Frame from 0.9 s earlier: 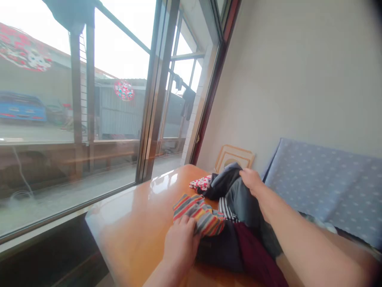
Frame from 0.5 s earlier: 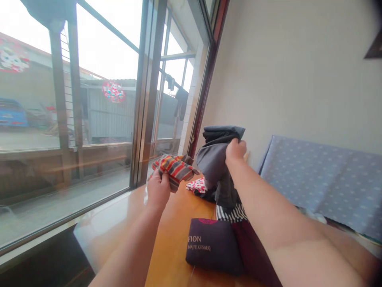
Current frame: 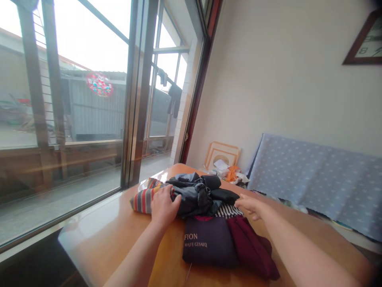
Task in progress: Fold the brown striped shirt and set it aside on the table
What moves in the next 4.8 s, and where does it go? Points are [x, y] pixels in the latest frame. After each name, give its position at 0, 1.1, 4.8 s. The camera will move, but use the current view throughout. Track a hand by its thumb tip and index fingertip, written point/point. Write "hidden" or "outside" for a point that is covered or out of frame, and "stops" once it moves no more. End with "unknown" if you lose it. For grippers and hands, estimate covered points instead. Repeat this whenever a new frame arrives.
brown and white striped shirt: [228, 210] [194, 182] hidden
dark gray garment: [191, 194] [181, 197] [184, 185]
maroon garment: [252, 246] [220, 207] [181, 173]
left hand: [179, 194]/[173, 186] [169, 188]/[165, 182] [192, 200]/[192, 196]
right hand: [237, 202]/[237, 195] [212, 183]/[214, 188] unknown

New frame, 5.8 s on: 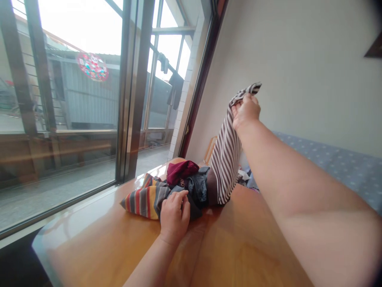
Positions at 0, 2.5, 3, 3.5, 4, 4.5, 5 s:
brown and white striped shirt: [227, 155] [173, 165] [173, 165] [181, 196] [189, 231] [189, 231] [185, 219]
multicolored striped garment: [143, 200] [200, 182] [194, 170] stops
dark gray garment: [191, 190] [191, 190] [191, 190] [197, 186] [184, 189] [187, 191] [186, 196]
dark navy garment: hidden hidden hidden hidden [214, 219] [218, 235] [229, 247]
left hand: [185, 200]/[188, 193] [148, 188]/[145, 184] [173, 190]/[168, 185] [182, 193]/[173, 186] [175, 195]/[173, 194] [185, 197]/[181, 187] [222, 241]/[218, 238]
right hand: [244, 97]/[241, 93] [215, 131]/[215, 133] unknown

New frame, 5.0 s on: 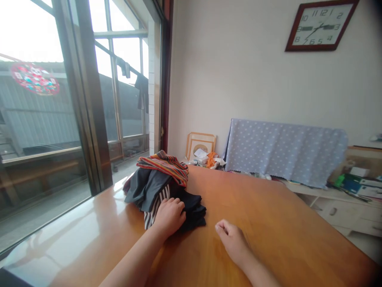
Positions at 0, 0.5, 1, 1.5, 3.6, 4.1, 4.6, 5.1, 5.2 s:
brown and white striped shirt: [156, 206] [160, 199] [155, 204] [156, 197] [206, 235] [199, 229] [219, 223] stops
multicolored striped garment: [165, 166] [165, 166] [165, 166] [165, 166] [165, 166] [186, 184] [162, 169] [167, 176] [160, 176]
dark gray garment: [145, 187] [145, 187] [145, 187] [145, 187] [151, 202] [149, 203] [155, 197] [161, 193] [162, 192]
dark navy garment: [191, 210] [191, 210] [180, 251] [168, 237] stops
left hand: [186, 213]/[184, 212] [166, 229]/[168, 232] [146, 230]/[145, 235] [152, 196]/[151, 198] [180, 211]/[184, 201] [185, 195]/[184, 185] [139, 167]/[133, 169] [155, 179]/[149, 168] [172, 187]/[166, 175]
right hand: [217, 227]/[220, 235] [223, 231]/[224, 239] [222, 233]/[223, 240] [221, 232]/[222, 240] [228, 221]/[225, 231] [223, 227]/[226, 236] [273, 212]/[267, 213] [269, 209]/[268, 205] [265, 209]/[263, 206]

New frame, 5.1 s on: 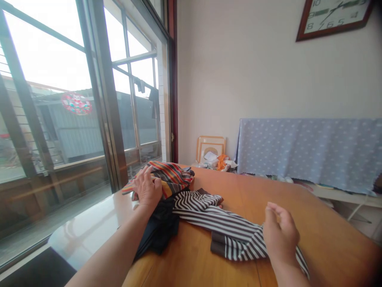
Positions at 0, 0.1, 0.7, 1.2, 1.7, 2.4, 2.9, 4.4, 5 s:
brown and white striped shirt: [224, 227] [224, 227] [224, 227] [224, 227] [224, 227] [218, 221] [215, 221] [220, 224] [217, 223]
multicolored striped garment: [168, 176] [162, 176] [154, 172] [154, 173] [142, 200] stops
dark gray garment: [164, 192] [165, 191] [171, 186] [171, 186] hidden hidden hidden hidden hidden
dark navy garment: [156, 231] [156, 231] [156, 231] [156, 231] [156, 231] [156, 231] [134, 223] hidden [169, 175]
left hand: [158, 178]/[152, 168] [172, 186]/[168, 175] [164, 189]/[165, 180] [150, 181]/[150, 183] [181, 186]/[181, 185] [190, 202]/[185, 199] [159, 218]/[162, 214] unknown
right hand: [270, 209]/[271, 206] [266, 209]/[266, 207] [251, 212]/[250, 213] [253, 211]/[251, 210] [248, 209]/[247, 210] [236, 221]/[235, 217] [236, 225]/[236, 218] [234, 222]/[235, 219] [234, 222]/[235, 220]

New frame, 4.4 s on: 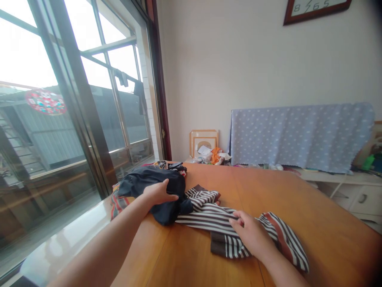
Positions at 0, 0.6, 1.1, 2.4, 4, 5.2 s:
brown and white striped shirt: [218, 221] [214, 219] [218, 221] [206, 222] [209, 224] hidden
dark navy garment: hidden [160, 176] [149, 181] stops
right hand: [232, 219]/[233, 215] [232, 219]/[233, 216] [240, 213]/[238, 209] [229, 224]/[239, 233] unknown

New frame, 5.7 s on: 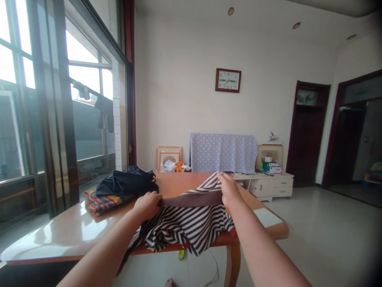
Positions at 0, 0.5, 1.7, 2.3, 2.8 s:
brown and white striped shirt: [186, 219] [183, 234] [190, 212] stops
right hand: [217, 175]/[216, 175] [206, 219]/[205, 218] [230, 210]/[230, 205] [200, 242]/[198, 230] [202, 234]/[200, 240]

